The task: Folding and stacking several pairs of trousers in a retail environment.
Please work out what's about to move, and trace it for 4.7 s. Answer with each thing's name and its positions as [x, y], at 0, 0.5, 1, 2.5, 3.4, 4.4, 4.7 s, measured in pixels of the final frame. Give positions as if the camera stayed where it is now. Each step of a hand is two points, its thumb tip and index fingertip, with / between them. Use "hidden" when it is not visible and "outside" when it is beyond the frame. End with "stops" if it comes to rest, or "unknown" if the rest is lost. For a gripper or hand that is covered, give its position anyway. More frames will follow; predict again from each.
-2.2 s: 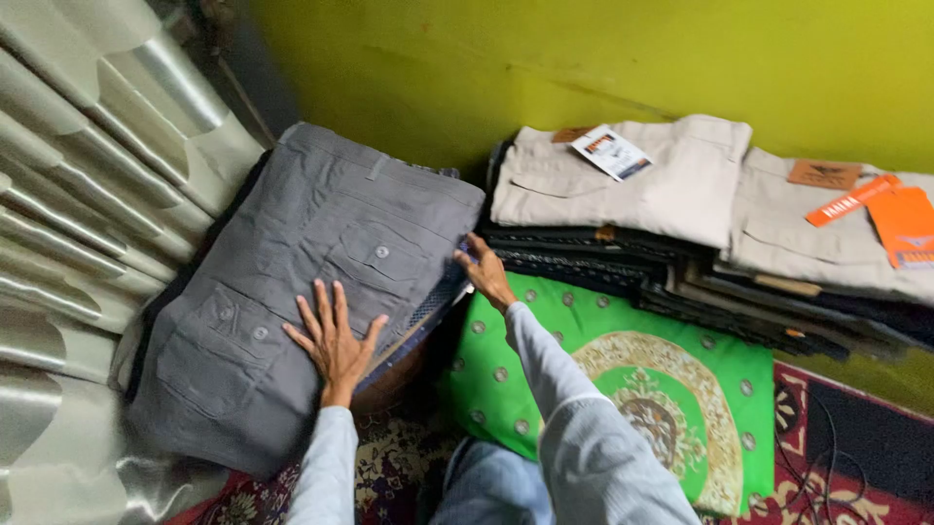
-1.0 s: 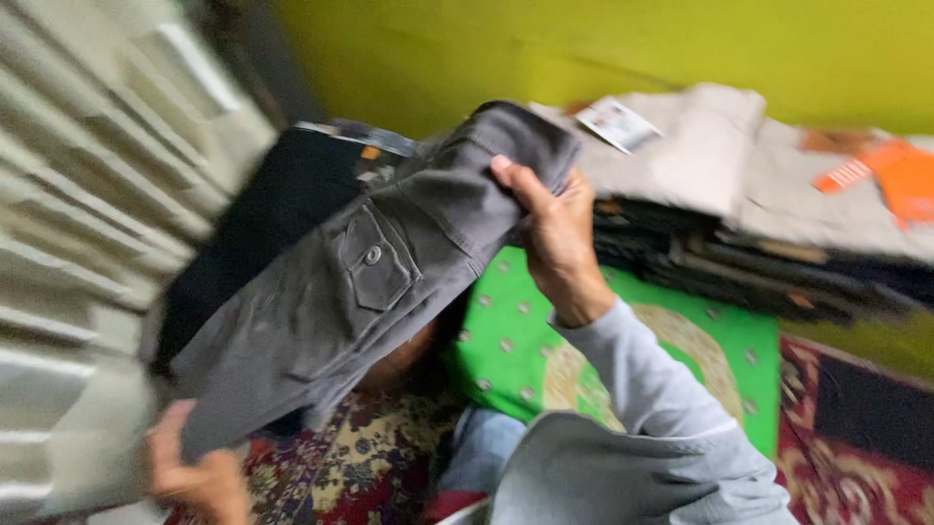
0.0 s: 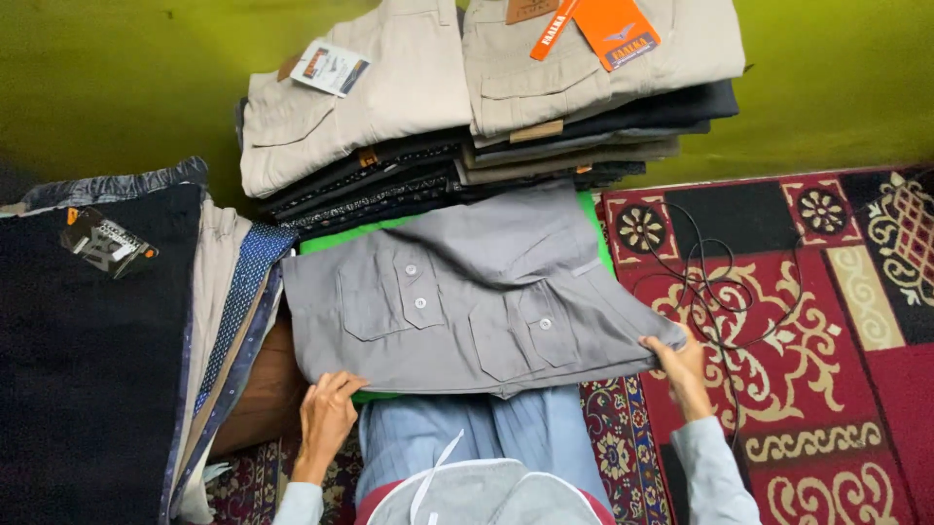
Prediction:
left hand: [346, 393]/[365, 383] [356, 300]/[366, 276] [372, 282]/[364, 253] [337, 282]/[334, 271] [359, 301]/[344, 273] [422, 342]/[398, 307] [399, 356]/[378, 325]
right hand: [643, 342]/[657, 327] [598, 284]/[615, 264] [557, 232]/[578, 212] [469, 263]/[479, 236] [647, 334]/[665, 318] [490, 275]/[498, 249] [489, 276]/[496, 250]

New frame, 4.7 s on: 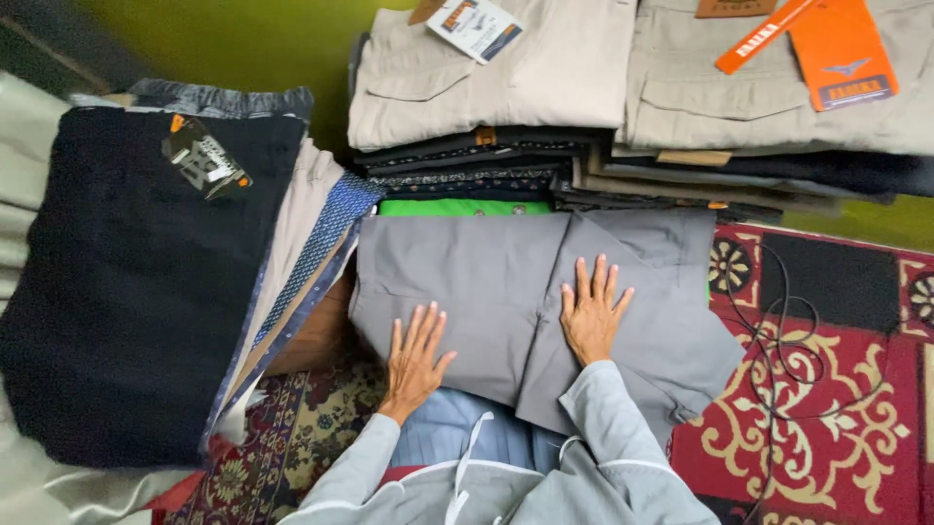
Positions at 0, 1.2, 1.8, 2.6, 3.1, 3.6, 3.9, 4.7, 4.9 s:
grey cargo shorts: [537, 318] [539, 315] [541, 318] [529, 307] [528, 309] [520, 308] stops
left hand: [450, 347]/[437, 311] [512, 288]/[513, 253] [566, 261]/[550, 250] [591, 313]/[611, 313] [620, 305]/[652, 283] [623, 296]/[648, 289] [617, 301]/[647, 291] stops
right hand: [565, 289]/[579, 262] [578, 290]/[592, 266] [615, 354]/[626, 356] [687, 308]/[677, 288] [698, 293]/[699, 276] [669, 284]/[678, 283] [661, 279]/[664, 281] [689, 274]/[699, 276] [697, 273]/[717, 260]

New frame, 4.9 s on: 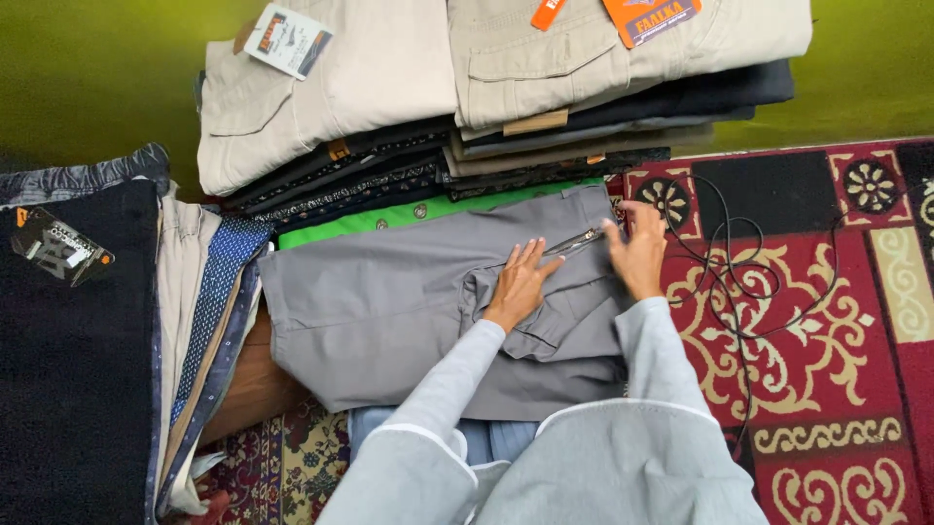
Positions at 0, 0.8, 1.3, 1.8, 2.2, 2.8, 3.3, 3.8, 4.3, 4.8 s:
grey cargo shorts: [450, 303] [444, 297] [445, 297] [462, 309] [453, 327] [456, 309] [461, 306] [453, 304] [442, 311] [452, 315]
left hand: [540, 275]/[563, 257] [436, 223]/[436, 218] [422, 260]/[426, 240] [444, 325]/[446, 305] [423, 321]/[424, 301] [325, 361]/[306, 345] [378, 322]/[381, 301] [379, 270]/[377, 258] [373, 264]/[380, 264] [324, 281]/[326, 264]
right hand: [605, 227]/[619, 209] [587, 186]/[601, 183] [577, 223]/[578, 215] [593, 360]/[593, 326] [512, 294]/[520, 306] [558, 286]/[568, 264] [622, 286]/[648, 285] [592, 261]/[606, 244] [544, 222]/[536, 192] [569, 210]/[571, 211]

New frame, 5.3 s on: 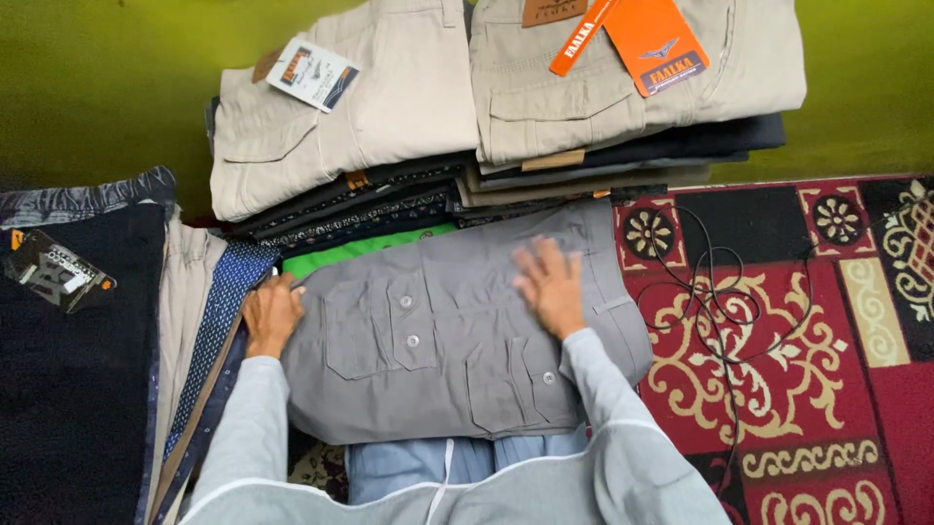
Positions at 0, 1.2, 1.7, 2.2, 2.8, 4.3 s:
grey cargo shorts: [464, 328] [468, 322] [474, 326] [473, 327] [478, 326] [523, 331]
left hand: [300, 289]/[288, 288] [464, 274]/[445, 242] [357, 295]/[330, 272] [416, 316]/[386, 286] [327, 399]/[327, 408] [432, 358]/[437, 344]
right hand: [518, 279]/[518, 249] [503, 269]/[513, 240] [471, 295]/[482, 263] [471, 297]/[482, 265] [472, 296]/[482, 266] [486, 339]/[481, 304]

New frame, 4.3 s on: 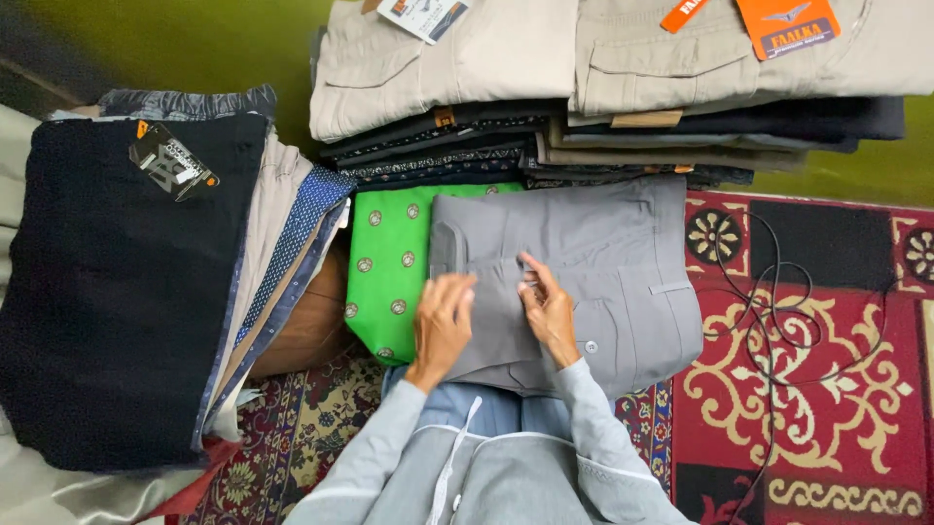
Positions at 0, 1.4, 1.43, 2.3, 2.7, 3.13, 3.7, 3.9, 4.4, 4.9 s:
grey cargo shorts: [562, 284] [565, 278] [567, 281] [564, 279] [563, 280] [567, 282] [555, 290] [547, 291] [579, 287] [593, 288]
left hand: [470, 291]/[477, 280] [459, 212]/[451, 203] [456, 210]/[450, 202] [450, 285]/[432, 255] [447, 298]/[428, 292] [465, 297]/[438, 290] [461, 291]/[434, 270] [446, 302]/[414, 287] [462, 279]/[466, 256] [623, 334]/[610, 284]
right hand: [523, 290]/[524, 256] [510, 273]/[519, 248] [511, 273]/[519, 248] [512, 275]/[519, 250] [515, 275]/[520, 250] [515, 276]/[521, 251] [510, 272]/[512, 249] [503, 275]/[503, 260] [527, 280]/[536, 269] [646, 290]/[665, 282]

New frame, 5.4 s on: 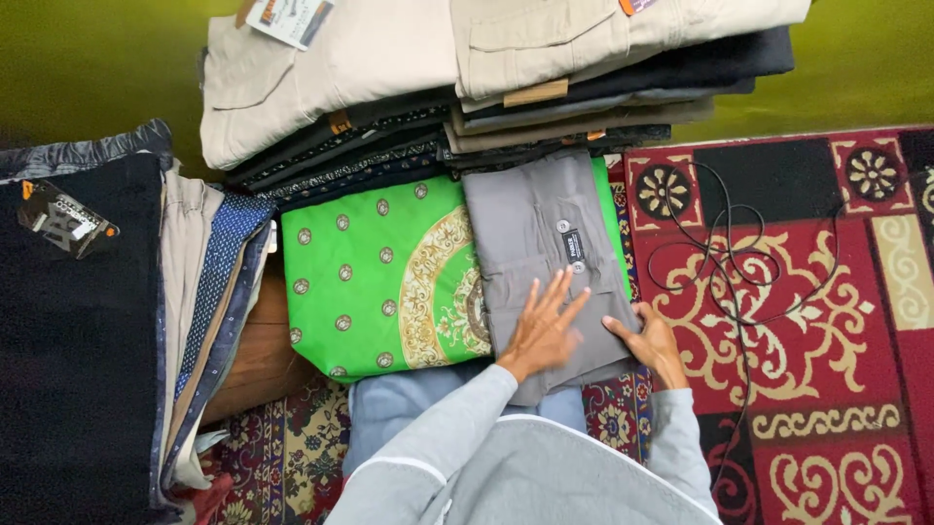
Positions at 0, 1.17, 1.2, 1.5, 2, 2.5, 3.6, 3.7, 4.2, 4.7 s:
grey cargo shorts: [547, 274] [420, 286] [422, 284] [443, 280] [463, 285] [461, 280] [470, 278] stops
left hand: [578, 334]/[588, 290] [324, 304]/[335, 299] [339, 310]/[341, 304] [368, 293]/[345, 288] [362, 259]/[345, 250] [354, 252]/[344, 244] [365, 333]/[361, 325] [363, 335]/[359, 317] [444, 299]/[424, 269] [438, 299]/[421, 270]
right hand: [602, 322]/[622, 319] [512, 260]/[525, 252] [510, 259]/[525, 249] [550, 274]/[562, 266] [555, 240]/[561, 218] [536, 210]/[548, 209] [425, 259]/[420, 231] [427, 259]/[423, 229] [434, 242]/[436, 222] [434, 226]/[438, 218]

